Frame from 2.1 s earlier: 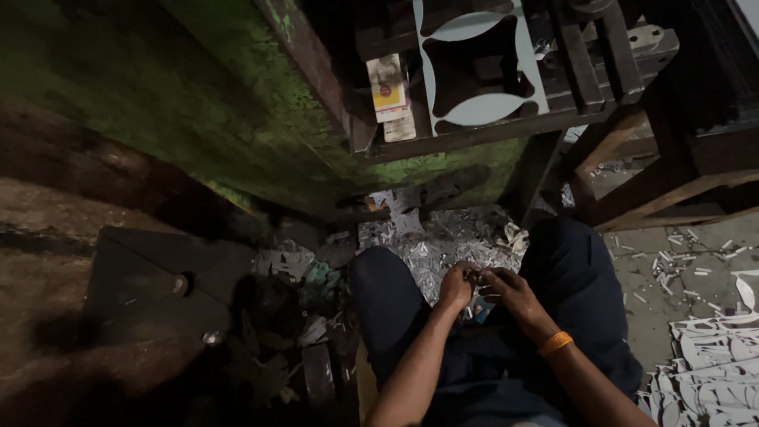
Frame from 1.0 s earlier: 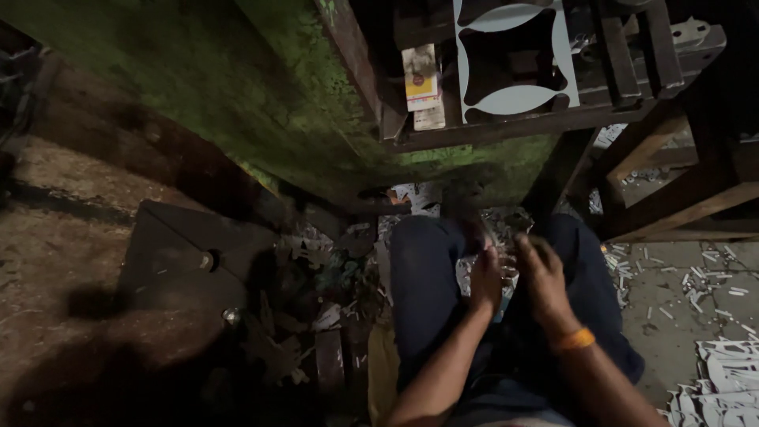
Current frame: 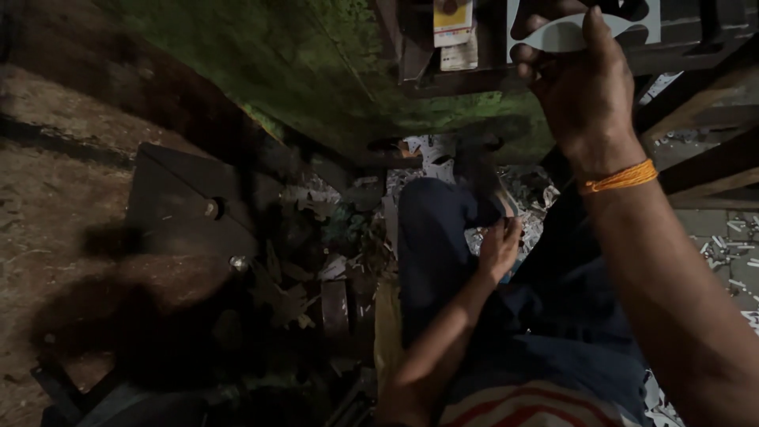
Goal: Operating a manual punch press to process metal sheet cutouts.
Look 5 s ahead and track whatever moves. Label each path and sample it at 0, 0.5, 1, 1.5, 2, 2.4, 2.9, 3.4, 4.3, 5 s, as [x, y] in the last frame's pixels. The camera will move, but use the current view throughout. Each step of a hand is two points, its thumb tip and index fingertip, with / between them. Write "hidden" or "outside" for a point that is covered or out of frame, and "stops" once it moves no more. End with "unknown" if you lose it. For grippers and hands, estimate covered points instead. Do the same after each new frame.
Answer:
punched metal strip with leaf-shaped webs: [579, 21] [582, 21] [595, 31] [573, 56] [580, 53] [582, 58] [591, 58] [592, 98] [582, 76] [601, 58]
left hand: [519, 221]/[514, 225] [519, 219]/[516, 231] [514, 224]/[507, 230] [517, 227]/[509, 230] [518, 227]/[508, 228] [518, 229]/[510, 230] [511, 44]/[525, 49] [542, 142]/[556, 139] [525, 173]/[540, 168] [540, 5]/[555, 2]
right hand: [604, 14]/[567, 13] [600, 17]/[563, 21] [604, 75]/[577, 72] [577, 172]/[550, 165] [597, 163]/[555, 160] [594, 164]/[559, 162] [607, 162]/[571, 158] [607, 265]/[568, 248] [594, 285]/[550, 277] [597, 281]/[563, 275]

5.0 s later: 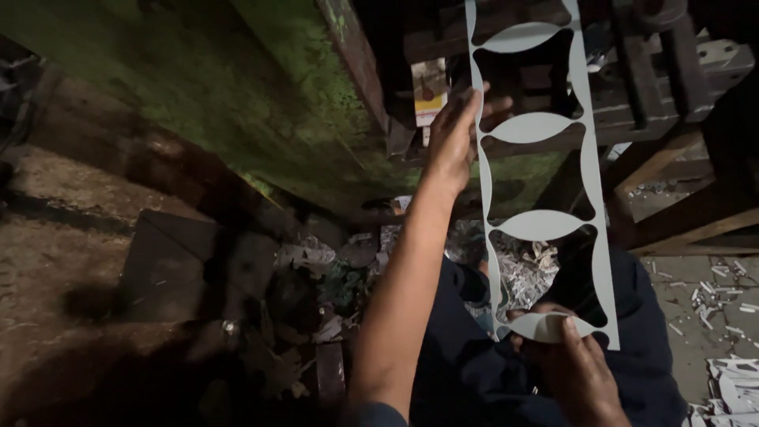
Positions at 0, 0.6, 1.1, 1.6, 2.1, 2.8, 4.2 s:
punched metal strip with leaf-shaped webs: [534, 128] [568, 183] [569, 223] outside hidden hidden hidden
left hand: [475, 93]/[488, 88] [506, 158]/[515, 144] [598, 352]/[594, 321] outside outside [485, 268]/[481, 264] [487, 272]/[483, 269]
right hand: [566, 322]/[537, 318] [613, 354]/[584, 350] outside outside outside [657, 301]/[654, 292] [519, 281]/[512, 277]

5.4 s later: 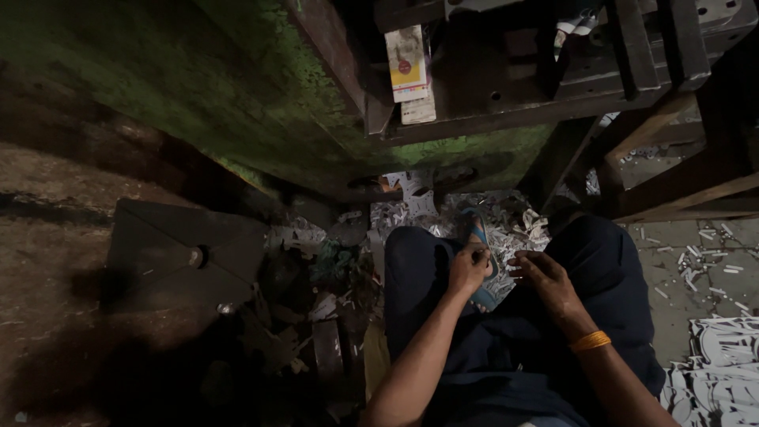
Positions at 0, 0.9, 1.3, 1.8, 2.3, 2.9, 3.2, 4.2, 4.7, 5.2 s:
punched metal strip with leaf-shaped webs: [492, 5] [492, 5] [487, 53] [522, 69] [520, 106] [522, 101] [523, 98] [540, 155] stops
right hand: [523, 260]/[516, 255] [525, 126]/[497, 110] [515, 79]/[498, 72] [534, 122]/[521, 106] [534, 209]/[524, 189] [536, 208]/[523, 187] [536, 204]/[525, 184] [556, 314]/[543, 290] [556, 314]/[539, 289] [556, 316]/[538, 296]

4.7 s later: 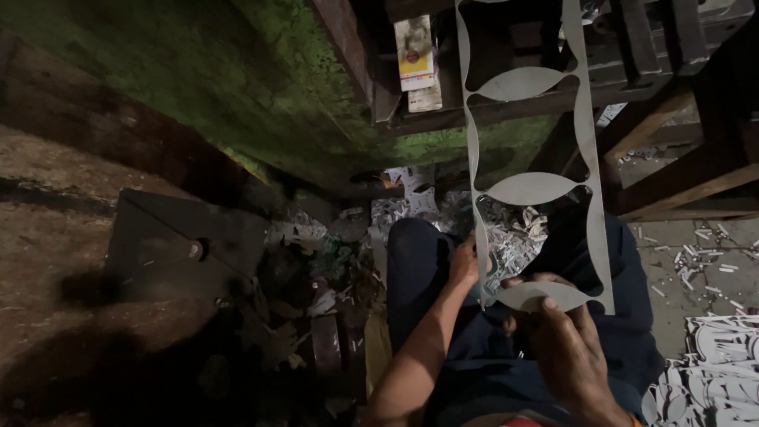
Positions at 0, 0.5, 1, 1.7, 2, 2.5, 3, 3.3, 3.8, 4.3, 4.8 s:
punched metal strip with leaf-shaped webs: [528, 140] [526, 139] [526, 139] [564, 139] [536, 174] [520, 174] [524, 171] [528, 169] [526, 168] [528, 171] [534, 163]
left hand: [489, 246]/[482, 234] [490, 238]/[486, 231] [460, 97]/[493, 99] [506, 151]/[533, 149] [486, 185]/[513, 185] [471, 182]/[494, 184] [474, 180]/[499, 180] [480, 177]/[503, 176] [477, 175]/[501, 171] [476, 164]/[505, 166] [464, 108]/[491, 83]
right hand: [550, 301]/[535, 278] [550, 303]/[534, 285] [551, 306]/[533, 287] [597, 323]/[579, 319] [574, 358]/[562, 355] [568, 418]/[554, 388] [564, 418]/[555, 387] [566, 421]/[557, 388] [565, 425]/[556, 391] [564, 416]/[554, 390] [564, 395]/[550, 366]

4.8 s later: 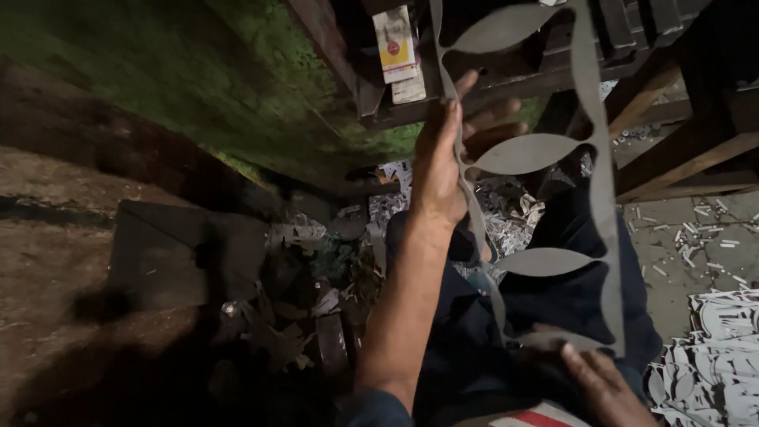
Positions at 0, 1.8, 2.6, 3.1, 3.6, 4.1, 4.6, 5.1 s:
punched metal strip with leaf-shaped webs: [528, 154] outside outside outside outside outside hidden hidden
right hand: [578, 387]/[563, 359] [679, 408]/[667, 396] outside [648, 363]/[622, 352] [660, 281]/[643, 271] [506, 243]/[497, 241] [511, 257]/[502, 257] [509, 262]/[499, 261]

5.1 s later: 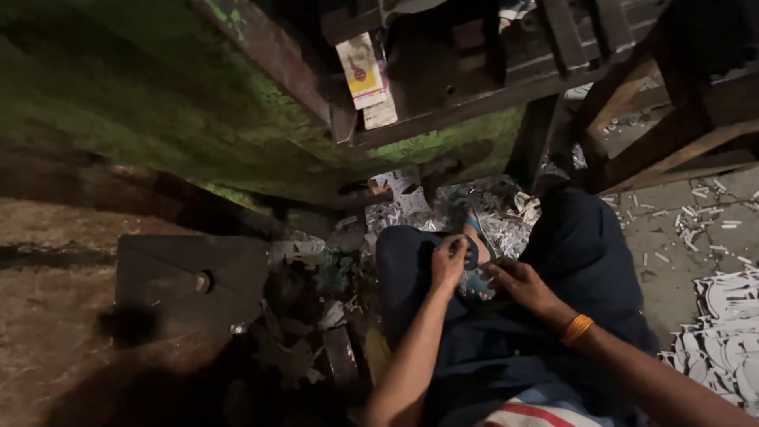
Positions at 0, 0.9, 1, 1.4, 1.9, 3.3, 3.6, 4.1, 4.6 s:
punched metal strip with leaf-shaped webs: [415, 6] [415, 6] [415, 6] [458, 58] [457, 77] [477, 150] [492, 162] [494, 162] [498, 170]
left hand: [464, 240]/[465, 240] [467, 244]/[466, 239] [466, 244]/[465, 240] [466, 245]/[466, 241] [464, 242]/[466, 239] [467, 236]/[467, 239] [469, 237]/[466, 233] [456, 223]/[460, 222] [437, 176]/[460, 175]
right hand: [491, 269]/[482, 269] [493, 184]/[469, 160] [485, 135]/[461, 119] [459, 75]/[441, 76] [469, 146]/[451, 139] [505, 266]/[483, 254] [525, 275]/[500, 271] [528, 278]/[500, 273] [528, 287]/[502, 278]

